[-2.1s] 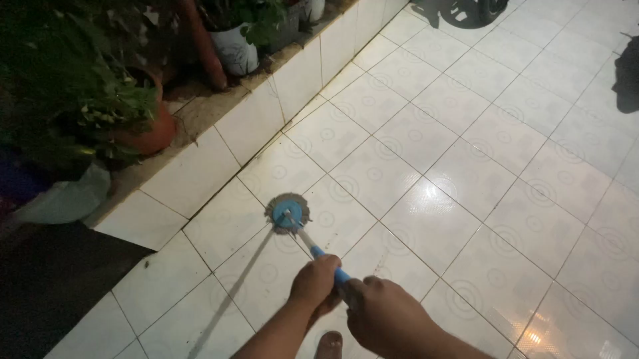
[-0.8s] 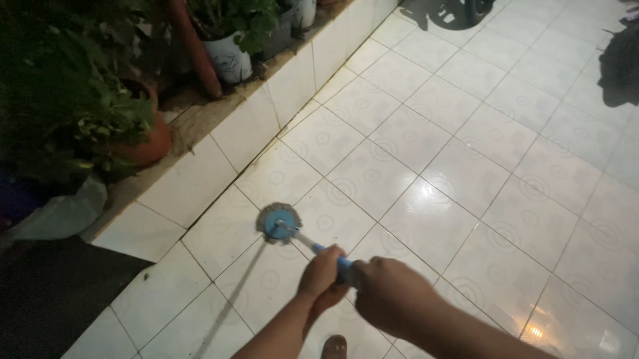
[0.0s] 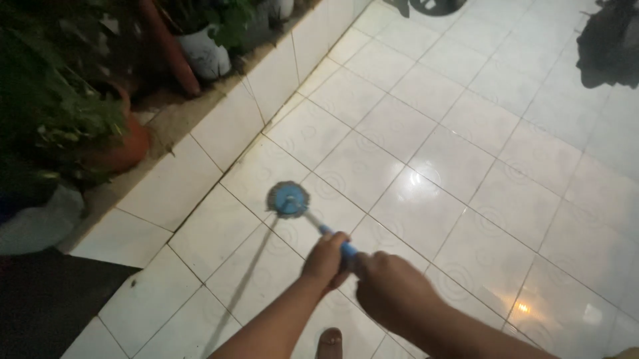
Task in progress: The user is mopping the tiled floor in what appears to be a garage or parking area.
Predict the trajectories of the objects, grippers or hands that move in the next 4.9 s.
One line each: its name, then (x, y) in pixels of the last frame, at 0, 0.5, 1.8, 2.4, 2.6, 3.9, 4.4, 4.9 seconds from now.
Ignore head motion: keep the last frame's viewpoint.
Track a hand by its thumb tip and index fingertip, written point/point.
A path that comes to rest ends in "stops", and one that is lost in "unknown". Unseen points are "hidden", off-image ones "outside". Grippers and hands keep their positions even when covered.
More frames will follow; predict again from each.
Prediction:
blue spin mop with round head: (318, 224) (332, 215) (196, 280) (254, 244) (244, 250) (152, 307) (260, 201) (243, 228)
left hand: (341, 237)/(350, 242) (357, 251)/(357, 240) (250, 289)/(236, 277) (294, 247)/(298, 248) (286, 266)/(289, 258) (225, 301)/(219, 297) (295, 219)/(299, 218) (277, 240)/(282, 245)
right hand: (368, 287)/(366, 277) (368, 276)/(365, 269) (248, 333)/(239, 318) (298, 307)/(299, 292) (285, 318)/(280, 296) (229, 354)/(213, 327) (299, 270)/(298, 254) (285, 282)/(278, 271)

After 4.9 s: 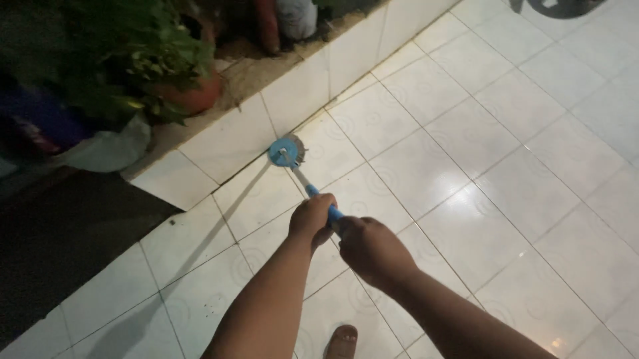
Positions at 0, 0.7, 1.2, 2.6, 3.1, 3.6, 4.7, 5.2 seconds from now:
blue spin mop with round head: (307, 184) (217, 249) (272, 241) (499, 328) (471, 316) outside outside outside
left hand: (331, 205)/(334, 212) (269, 256)/(258, 255) (335, 243)/(317, 247) outside outside/(485, 354) outside outside outside
right hand: (345, 241)/(339, 230) (274, 290)/(266, 282) (354, 272)/(348, 266) outside outside outside outside outside

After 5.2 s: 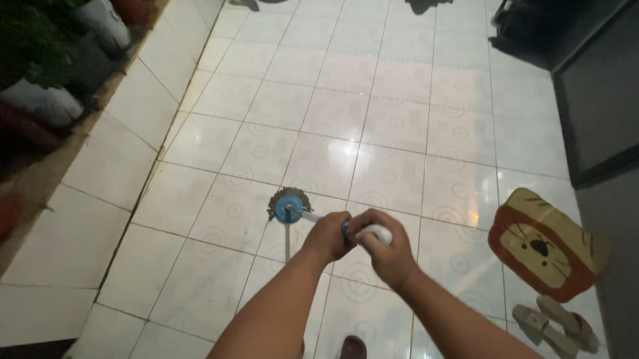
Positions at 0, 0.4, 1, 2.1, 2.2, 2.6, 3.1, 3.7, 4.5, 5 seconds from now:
blue spin mop with round head: (313, 217) (321, 223) (263, 238) (198, 272) (191, 268) (181, 280) (211, 290) (255, 294) (257, 313) (254, 318)
left hand: (360, 238)/(349, 231) (378, 233)/(369, 224) (321, 261)/(312, 251) (257, 300)/(245, 295) (248, 298)/(239, 289) (240, 306)/(230, 298) (268, 320)/(257, 314) (310, 338)/(304, 324) outside/(294, 356) (299, 347)/(299, 340)
right hand: (362, 236)/(355, 233) (389, 228)/(378, 222) (316, 275)/(306, 257) (231, 328)/(224, 304) (222, 324)/(215, 303) (205, 332)/(202, 319) (239, 347)/(236, 332) (279, 356)/(277, 342) outside outside

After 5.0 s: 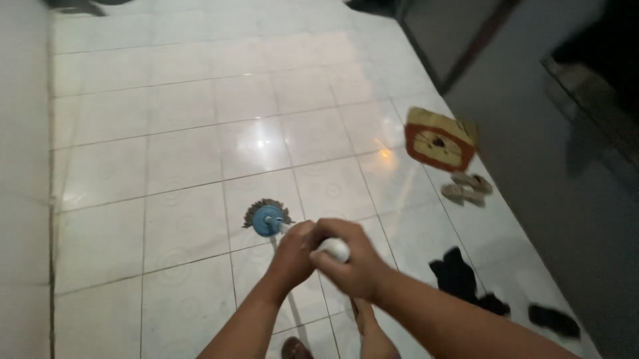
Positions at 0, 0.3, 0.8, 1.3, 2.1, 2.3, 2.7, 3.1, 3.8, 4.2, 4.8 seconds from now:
blue spin mop with round head: (287, 229) (292, 223) (357, 220) (390, 192) (371, 162) (389, 170) (395, 178) (363, 142) (429, 177) (416, 161) (396, 105)
left hand: (330, 241)/(326, 238) (311, 252)/(308, 249) (385, 250)/(381, 242) (418, 213)/(413, 211) (395, 184)/(391, 183) (425, 195)/(418, 192) (435, 209)/(429, 204) (384, 172)/(382, 170) (478, 215)/(466, 206) (446, 206)/(441, 195) (413, 147)/(411, 137)
right hand: (317, 259)/(316, 250) (305, 271)/(304, 263) (397, 258)/(395, 251) (438, 213)/(438, 210) (414, 181)/(409, 174) (446, 193)/(441, 187) (464, 215)/(461, 208) (407, 167)/(398, 157) (503, 210)/(498, 204) (469, 197)/(470, 194) (431, 124)/(428, 121)

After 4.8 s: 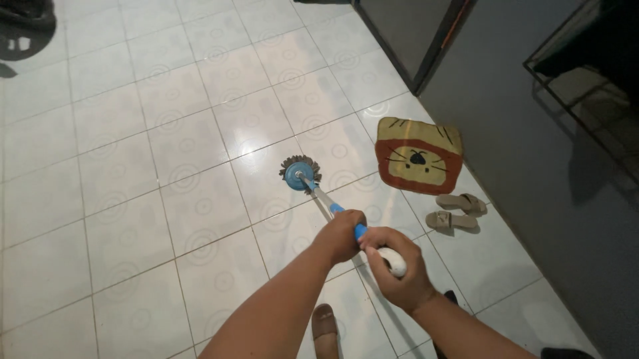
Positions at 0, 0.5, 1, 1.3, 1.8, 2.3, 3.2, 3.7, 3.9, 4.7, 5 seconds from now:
blue spin mop with round head: (330, 203) (375, 247) (376, 225) (364, 191) (400, 226) (401, 237) (442, 259) (424, 256) (402, 256) (413, 202) (375, 188)
left hand: (365, 243)/(360, 230) (419, 306)/(418, 290) (415, 276)/(412, 265) (392, 231)/(389, 224) (441, 276)/(439, 266) (432, 298)/(433, 281) (468, 300)/(472, 290) (462, 287)/(453, 272) (435, 287)/(426, 267) (474, 217)/(456, 186) (425, 192)/(416, 178)
right hand: (372, 250)/(368, 245) (432, 315)/(430, 307) (428, 299)/(428, 295) (396, 247)/(394, 236) (474, 310)/(467, 289) (469, 337)/(472, 309) outside/(528, 337) (523, 335)/(516, 315) (482, 317)/(472, 304) (500, 211)/(503, 177) (453, 185)/(457, 162)

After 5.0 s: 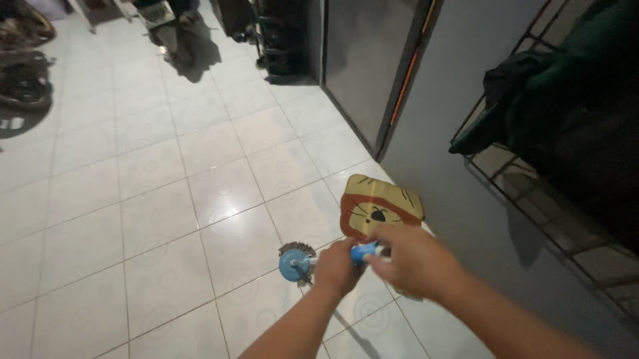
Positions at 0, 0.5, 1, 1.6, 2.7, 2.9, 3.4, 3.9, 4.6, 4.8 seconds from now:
blue spin mop with round head: (315, 261) (304, 243) (305, 201) (323, 174) (257, 197) (221, 204) (202, 213) (272, 180) (141, 219) (112, 243)
left hand: (365, 263)/(358, 249) (334, 267)/(332, 259) (346, 217)/(342, 208) (359, 190)/(354, 183) (299, 203)/(294, 201) (261, 216)/(258, 213) (239, 229)/(236, 224) (310, 189)/(306, 182) (189, 231)/(183, 226) (162, 256)/(155, 251)
right hand: (372, 262)/(377, 239) (362, 290)/(364, 287) (354, 196)/(350, 197) (386, 164)/(384, 166) (321, 178)/(322, 183) (282, 189)/(276, 193) (253, 209)/(244, 211) (345, 167)/(341, 171) (188, 216)/(180, 218) (154, 239)/(147, 244)

